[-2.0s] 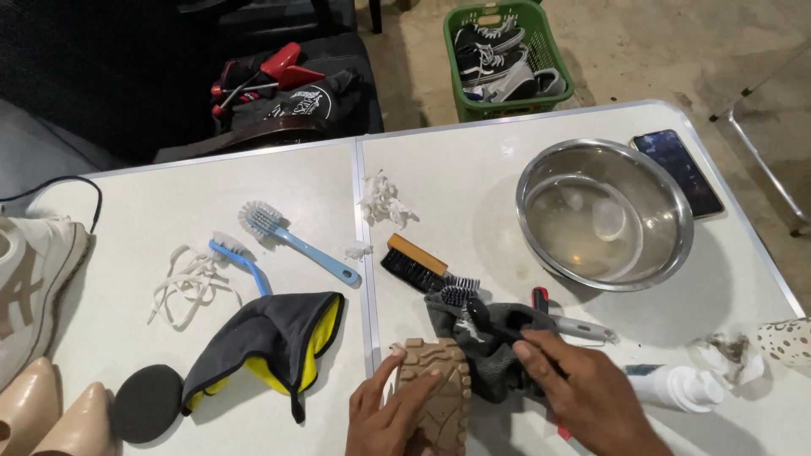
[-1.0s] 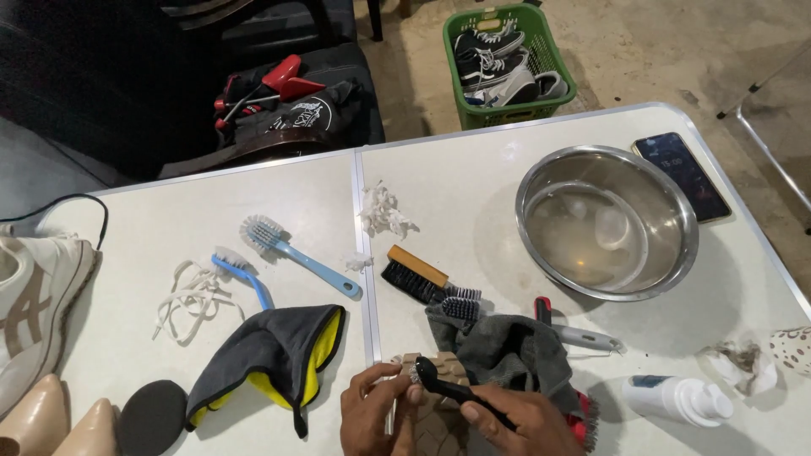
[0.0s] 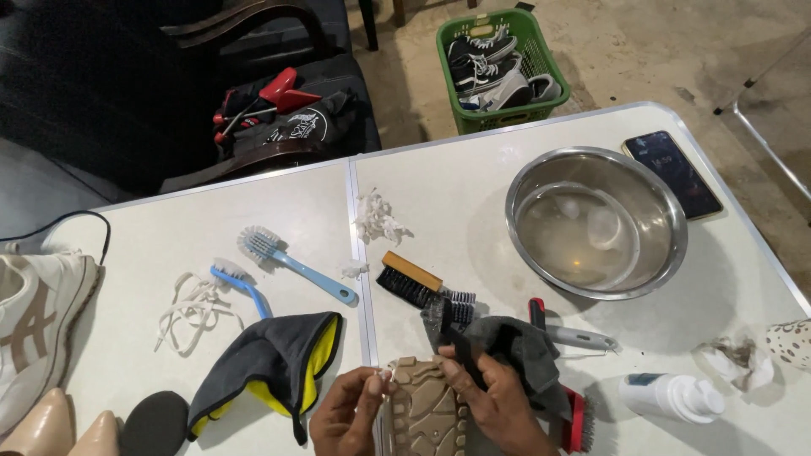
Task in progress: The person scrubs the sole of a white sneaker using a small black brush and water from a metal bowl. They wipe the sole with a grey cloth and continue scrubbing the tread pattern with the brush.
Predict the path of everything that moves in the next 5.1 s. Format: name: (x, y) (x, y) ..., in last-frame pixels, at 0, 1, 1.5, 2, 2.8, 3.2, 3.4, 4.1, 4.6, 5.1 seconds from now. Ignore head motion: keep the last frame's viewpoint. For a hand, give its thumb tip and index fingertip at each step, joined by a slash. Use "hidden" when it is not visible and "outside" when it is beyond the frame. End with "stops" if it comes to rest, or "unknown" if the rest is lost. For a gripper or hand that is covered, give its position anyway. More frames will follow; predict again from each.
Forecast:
small black brush: (471, 365) (469, 368) (610, 327) (638, 250) (630, 228) (626, 244) (634, 240) (656, 244) (679, 244) (572, 338)
white sneaker with tan tread sole: (427, 419) (424, 420) (436, 424) (440, 425) (437, 419) (441, 439) stops
left hand: (379, 377)/(383, 374) (375, 348)/(419, 360) (392, 351)/(437, 363) (400, 356)/(442, 361) (393, 341)/(431, 347) (395, 346)/(431, 348) (393, 347)/(432, 347) (386, 349)/(434, 344) (386, 350)/(433, 344) (395, 345)/(436, 342)
right hand: (450, 365)/(439, 354) (447, 371)/(439, 351) (604, 347)/(597, 304) (632, 263)/(621, 237) (609, 222)/(608, 230) (590, 245)/(599, 254) (597, 244)/(606, 252) (626, 248)/(625, 245) (644, 249)/(657, 257) (550, 352)/(529, 331)

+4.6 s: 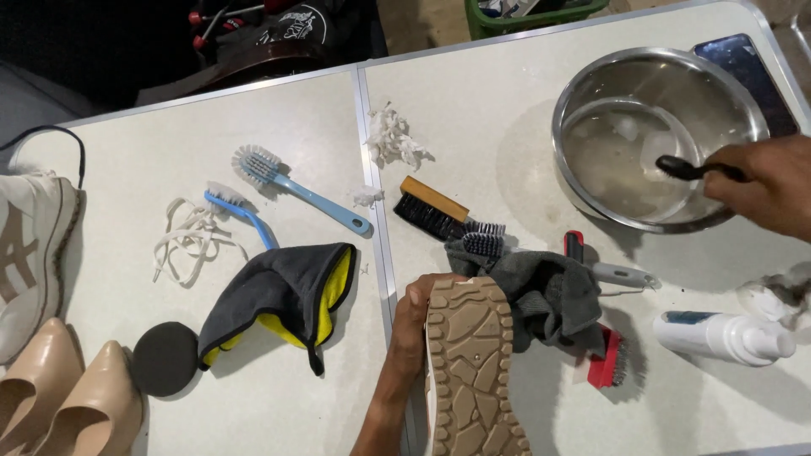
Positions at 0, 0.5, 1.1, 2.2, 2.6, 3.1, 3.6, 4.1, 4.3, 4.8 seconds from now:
small black brush: (754, 174) (639, 280) (541, 267) (547, 270) (535, 286) (545, 260) (511, 273) (519, 255) (518, 245) (508, 274)
left hand: (412, 290)/(461, 282) (424, 285)/(467, 281) (431, 282)/(452, 322) (431, 283)/(471, 297) (434, 285)/(475, 296) (435, 284)/(453, 317) (435, 285)/(468, 312) (434, 287)/(466, 287) (438, 287)/(465, 307) (433, 285)/(471, 288)
right hand: (709, 179)/(721, 189) (610, 296)/(584, 271) (480, 281)/(502, 286) (481, 271)/(511, 284) (469, 297)/(494, 301) (475, 270)/(509, 278) (448, 300)/(480, 296) (465, 286)/(488, 277) (458, 275)/(492, 269) (443, 312)/(470, 290)

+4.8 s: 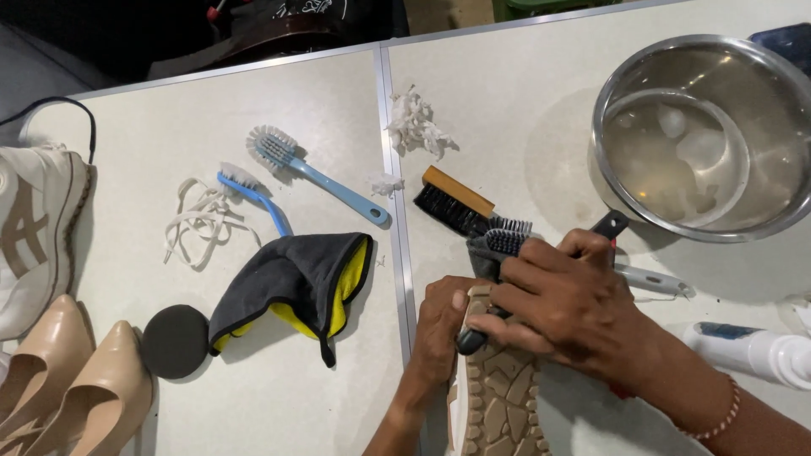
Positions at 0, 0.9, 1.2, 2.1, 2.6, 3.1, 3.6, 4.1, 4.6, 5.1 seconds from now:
small black brush: (542, 281) (546, 279) (555, 268) (562, 279) (579, 315) (591, 320) (624, 308) (587, 306) (603, 286) (587, 296)
left hand: (458, 288)/(498, 292) (460, 290)/(494, 301) (463, 289)/(476, 322) (467, 288)/(501, 318) (459, 288)/(496, 289) (461, 287)/(502, 296) (457, 289)/(497, 293) stops
right hand: (469, 318)/(499, 295) (476, 309)/(495, 290) (486, 295)/(496, 280) (483, 300)/(511, 297) (505, 307)/(524, 308) (520, 308)/(532, 309) (545, 300)/(562, 301) (507, 309)/(530, 308) (531, 289)/(543, 287) (504, 315)/(521, 293)

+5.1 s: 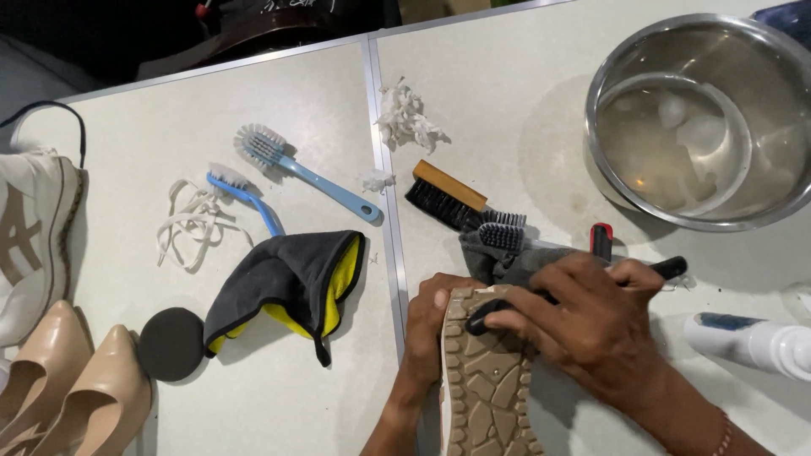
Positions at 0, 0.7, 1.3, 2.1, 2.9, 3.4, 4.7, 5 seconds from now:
small black brush: (577, 294) (566, 298) (566, 300) (547, 316) (583, 296) (582, 300) (556, 314) (573, 306)
right hand: (492, 315)/(509, 292) (481, 318)/(502, 300) (484, 319)/(498, 298) (466, 331)/(499, 324) (511, 304)/(520, 297) (509, 306)/(517, 302) (481, 322)/(503, 320) (501, 310)/(514, 310)

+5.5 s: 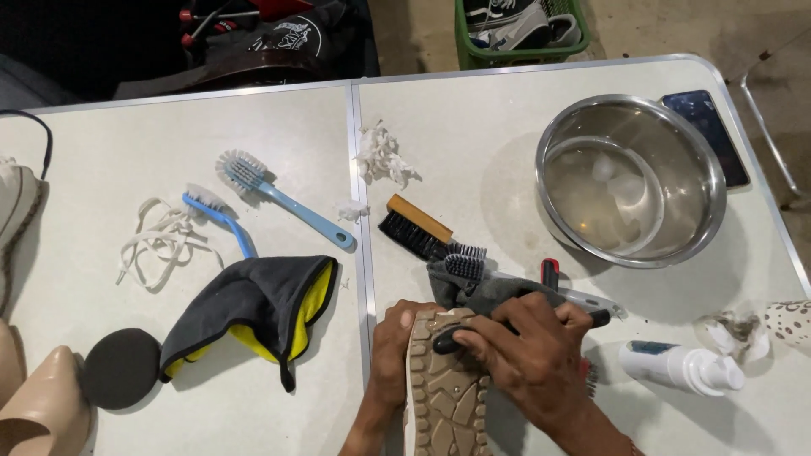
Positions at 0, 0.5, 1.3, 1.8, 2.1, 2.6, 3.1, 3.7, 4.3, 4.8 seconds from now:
small black brush: (520, 328) (518, 328) (525, 322) (528, 316) (495, 330) (550, 336) (541, 345) (525, 335) (518, 315) (521, 316)
right hand: (461, 328)/(472, 329) (456, 326)/(470, 330) (464, 319)/(480, 324) (467, 315)/(479, 320) (439, 332)/(447, 329) (502, 326)/(499, 325) (478, 329)/(490, 330) (472, 327)/(478, 330) (465, 315)/(464, 310) (468, 317)/(469, 314)

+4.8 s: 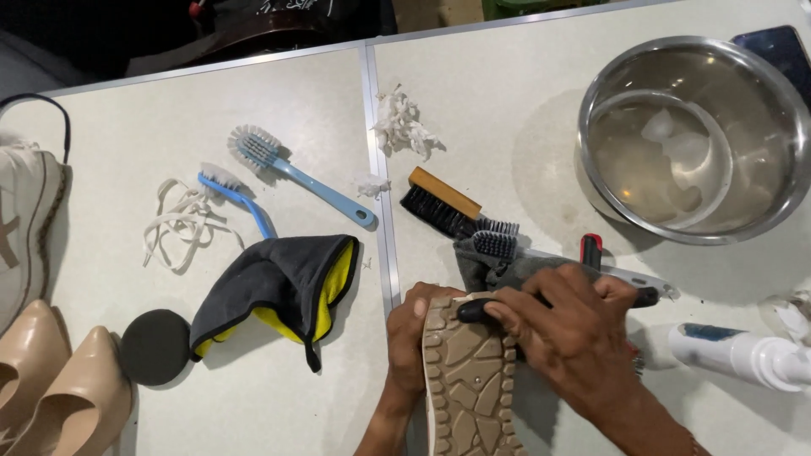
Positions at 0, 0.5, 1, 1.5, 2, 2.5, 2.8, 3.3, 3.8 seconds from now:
small black brush: (558, 303) (532, 305) (564, 304) (539, 282) (522, 282) (530, 282) (534, 315) (533, 316) (555, 292)
right hand: (496, 304)/(497, 301) (479, 310)/(473, 308) (507, 301)/(509, 301) (483, 289)/(482, 289) (468, 300)/(468, 299) (471, 302)/(472, 295) (470, 323)/(485, 327) (464, 331)/(477, 316) (492, 315)/(494, 314)

